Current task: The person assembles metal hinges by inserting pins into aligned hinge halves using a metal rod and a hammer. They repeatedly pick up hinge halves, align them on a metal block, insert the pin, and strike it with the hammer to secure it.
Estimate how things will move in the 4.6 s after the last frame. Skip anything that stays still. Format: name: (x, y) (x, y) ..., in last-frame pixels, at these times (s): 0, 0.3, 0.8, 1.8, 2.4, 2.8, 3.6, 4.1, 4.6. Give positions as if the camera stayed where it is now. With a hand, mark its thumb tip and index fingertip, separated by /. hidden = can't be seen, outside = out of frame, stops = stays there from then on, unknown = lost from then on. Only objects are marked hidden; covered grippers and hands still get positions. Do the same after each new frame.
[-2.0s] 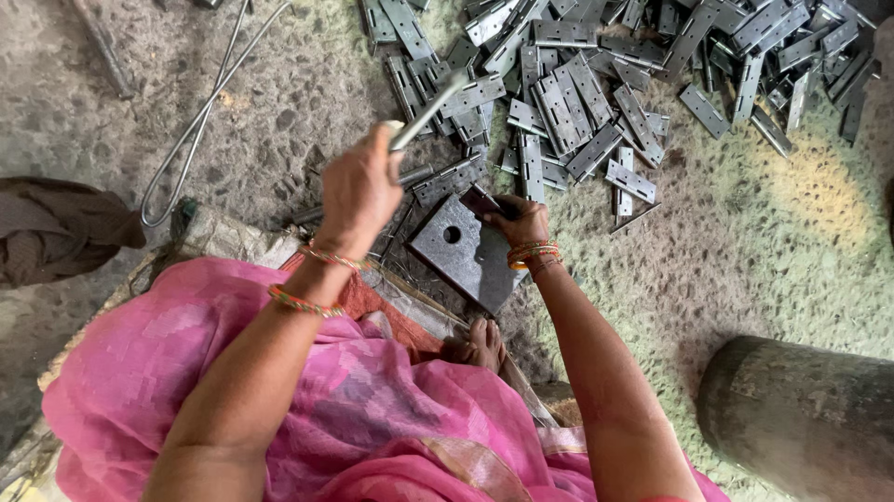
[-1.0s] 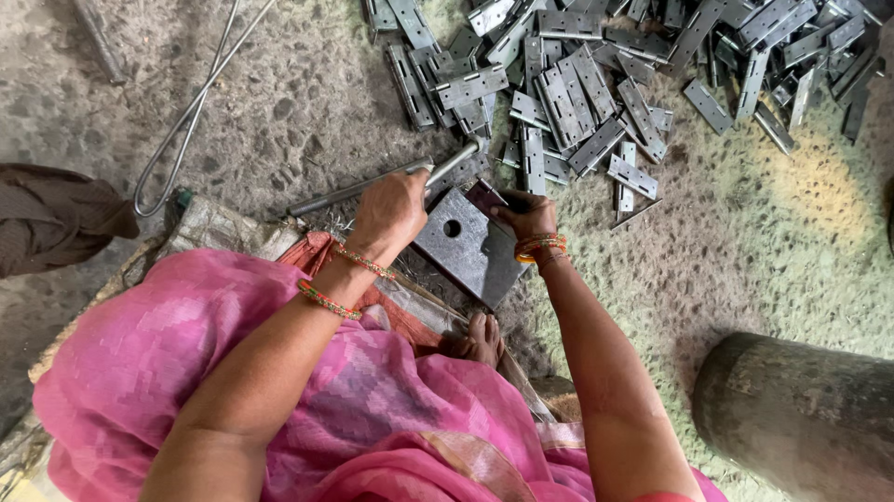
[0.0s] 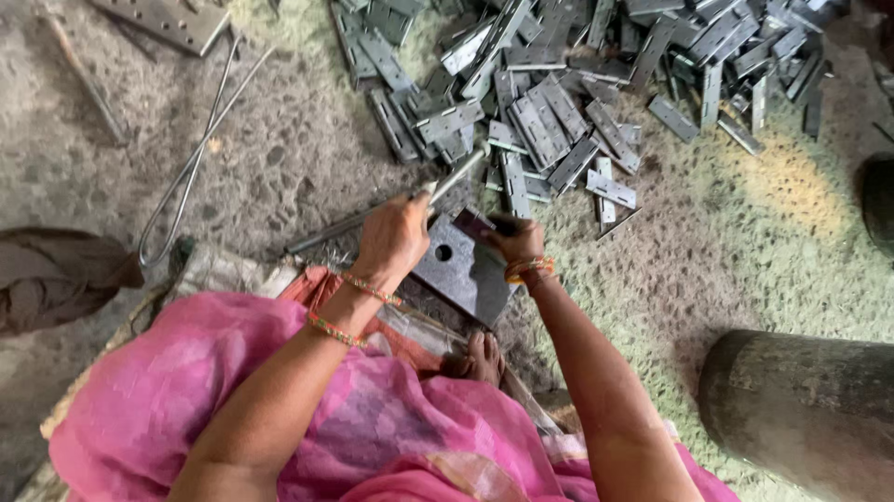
long steel bolt used as a hammer: (455, 176) (455, 176) (449, 173) (355, 159) (355, 159) (355, 159) (355, 159) (355, 159) (350, 151)
dark reddish steel hinge: (475, 226) (481, 219) (479, 216) (486, 259) (557, 212) (485, 260) (556, 265) (527, 262) (522, 236)
left hand: (427, 208)/(428, 197) (425, 206)/(426, 198) (420, 202)/(422, 194) (476, 279)/(463, 253) (533, 231)/(527, 223) (473, 268)/(472, 258) (540, 301)/(538, 276) (500, 291)/(506, 252) (335, 209)/(329, 189)
right hand: (483, 231)/(490, 214) (487, 229)/(493, 212) (488, 223)/(491, 207) (556, 256)/(544, 252) (528, 265)/(519, 258) (498, 241)/(481, 248) (569, 232)/(533, 229) (543, 240)/(512, 243) (505, 247)/(530, 228)

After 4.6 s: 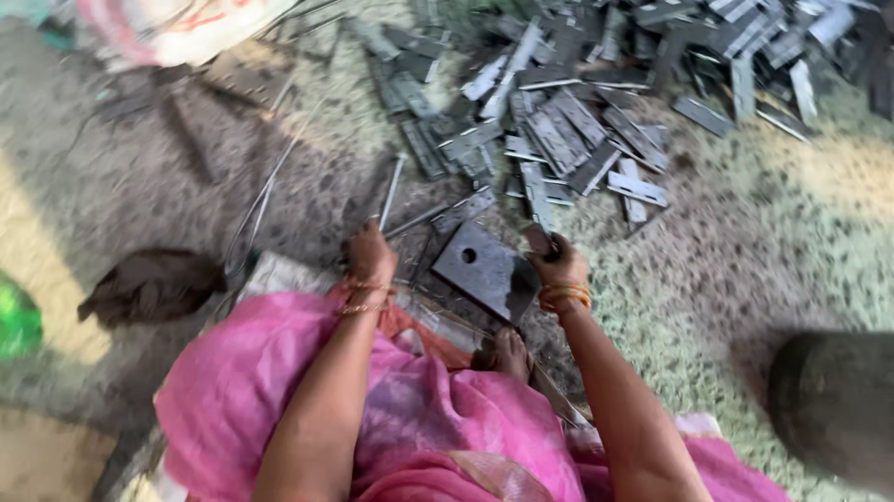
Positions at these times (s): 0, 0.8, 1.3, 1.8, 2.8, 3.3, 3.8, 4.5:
long steel bolt used as a hammer: (390, 195) (436, 127) (471, 237) (460, 226) (473, 252) (457, 254) (489, 247) (477, 279)
dark reddish steel hinge: (541, 243) (501, 244) (499, 255) (501, 256) (505, 278) (481, 275) (531, 288) (520, 293)
left hand: (382, 239)/(376, 225) (440, 198)/(440, 191) (451, 266)/(449, 254) (446, 253)/(441, 249) (461, 288)/(451, 283) (446, 278)/(435, 287) (470, 287)/(468, 269) (447, 300)/(443, 297)
right hand: (529, 256)/(552, 236) (512, 252)/(513, 241) (511, 258)/(513, 248) (504, 271)/(515, 247) (578, 251)/(578, 243) (487, 306)/(507, 265) (536, 293)/(547, 290) (523, 298)/(544, 298)

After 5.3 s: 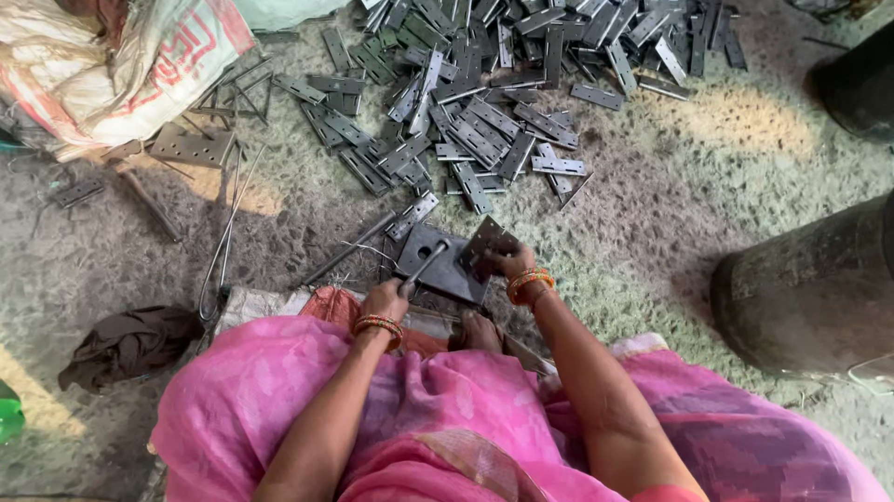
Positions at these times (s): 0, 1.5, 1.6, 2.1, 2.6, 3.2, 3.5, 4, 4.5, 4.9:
long steel bolt used as a hammer: (425, 265) (456, 226) (448, 231) (458, 252) (454, 254) (334, 243) (282, 238) (290, 212) (301, 222) (301, 222)
dark reddish steel hinge: (487, 248) (477, 236) (481, 244) (494, 265) (493, 264) (610, 162) hidden hidden hidden hidden
left hand: (408, 285)/(402, 288) (435, 260)/(430, 248) (427, 261)/(422, 250) (426, 275)/(430, 265) (426, 284)/(424, 279) (315, 254)/(311, 264) (292, 264)/(288, 273) (305, 242)/(300, 237) (473, 183)/(483, 177) (464, 188)/(468, 186)
right hand: (485, 255)/(487, 247) (479, 243)/(491, 242) (483, 240)/(493, 238) (501, 259)/(505, 270) (501, 258)/(510, 268) (645, 161)/(641, 169) outside (600, 199)/(599, 199) (556, 216)/(560, 212) (546, 217)/(546, 215)

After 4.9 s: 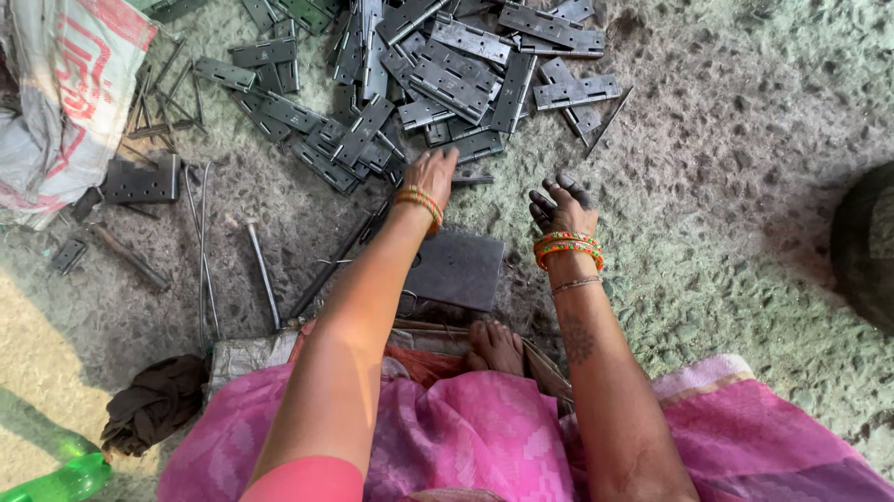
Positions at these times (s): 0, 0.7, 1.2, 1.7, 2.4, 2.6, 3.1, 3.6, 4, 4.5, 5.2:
steel butt hinge: (465, 179) (415, 219) (442, 251) (442, 254) (518, 237) (549, 231) (553, 224) stops
steel butt hinge: (391, 217) (391, 217) (391, 217) (391, 217) (400, 209) (400, 199) (354, 196) (359, 209) (412, 250) (427, 263) (455, 251)
left hand: (445, 164)/(451, 157) (409, 235)/(409, 223) (433, 278)/(427, 255) (432, 263)/(434, 258) (415, 218)/(402, 211) (409, 221)/(388, 201) (365, 201)/(349, 194) (378, 203)/(347, 171) (401, 265)/(400, 234) (419, 266)/(410, 252) (430, 250)/(438, 245)
right hand: (556, 184)/(560, 175) (537, 192)/(540, 183) (458, 243)/(467, 247) (450, 241)/(460, 227) (528, 227)/(531, 220) (559, 220)/(565, 221) (573, 186)/(579, 178) (496, 213)/(496, 204) (490, 209)/(487, 201) (423, 254)/(440, 243) (469, 225)/(468, 222)

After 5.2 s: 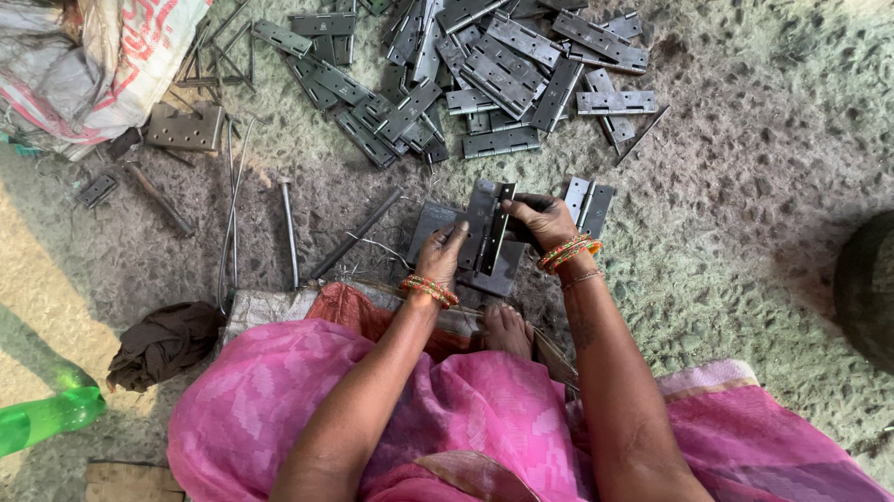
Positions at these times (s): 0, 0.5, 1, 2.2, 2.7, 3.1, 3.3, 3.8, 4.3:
steel butt hinge: (489, 229) (567, 212) (581, 215) stops
steel butt hinge: (500, 142) (500, 142) (513, 120) (532, 133) (500, 75) (452, 248) (457, 249) (485, 241) (476, 229)
left hand: (467, 223)/(472, 221) (533, 228)/(522, 214) (488, 150)/(483, 126) (510, 146)/(516, 137) (468, 117)/(463, 88) (448, 260)/(450, 235) (446, 268)/(443, 250) (481, 255)/(478, 243) (464, 246)/(452, 229)
right hand: (509, 204)/(505, 203) (598, 186)/(605, 170) (597, 164)/(595, 150) (589, 171)/(585, 152) (570, 184)/(564, 165) (553, 207)/(544, 188) (514, 242)/(509, 228) (497, 224)/(494, 222) (505, 218)/(511, 209)

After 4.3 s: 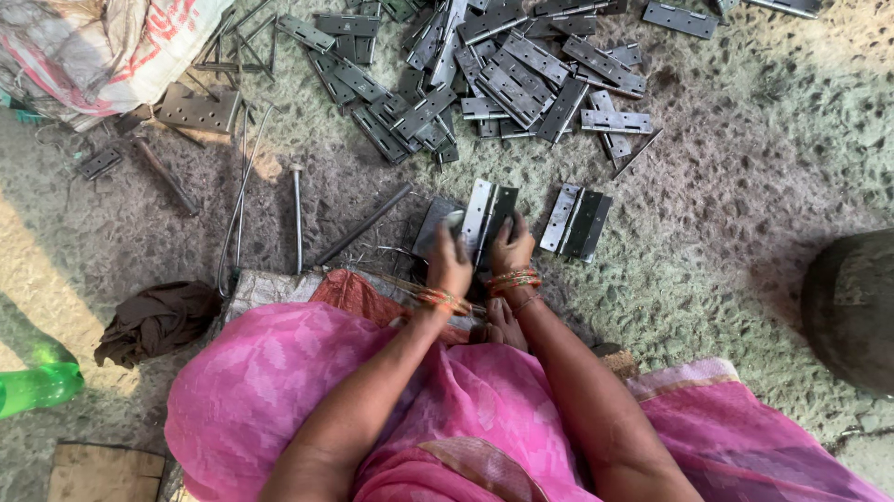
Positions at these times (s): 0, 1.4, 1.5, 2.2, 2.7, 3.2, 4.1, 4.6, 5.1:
steel butt hinge: (487, 220) (577, 210) (577, 210) (577, 210) (577, 210) (577, 210) (577, 210) hidden hidden
steel butt hinge: (423, 112) (425, 110) (432, 119) (469, 130) (456, 217) (490, 218) (493, 204) (576, 203) (547, 206)
left hand: (468, 238)/(457, 222) (426, 141)/(418, 103) (430, 145)/(423, 109) (468, 163)/(459, 149) (439, 243)/(445, 219) (486, 232)/(479, 214) (467, 209)/(461, 197) (486, 217)/(478, 201) (465, 282)/(471, 269)
right hand: (508, 215)/(513, 209) (626, 202)/(626, 196) (621, 197)/(620, 190) (550, 195)/(545, 189) (507, 214)/(501, 209) (495, 205)/(488, 208) (516, 189)/(513, 193) (588, 194)/(580, 200) (594, 158)/(602, 144)

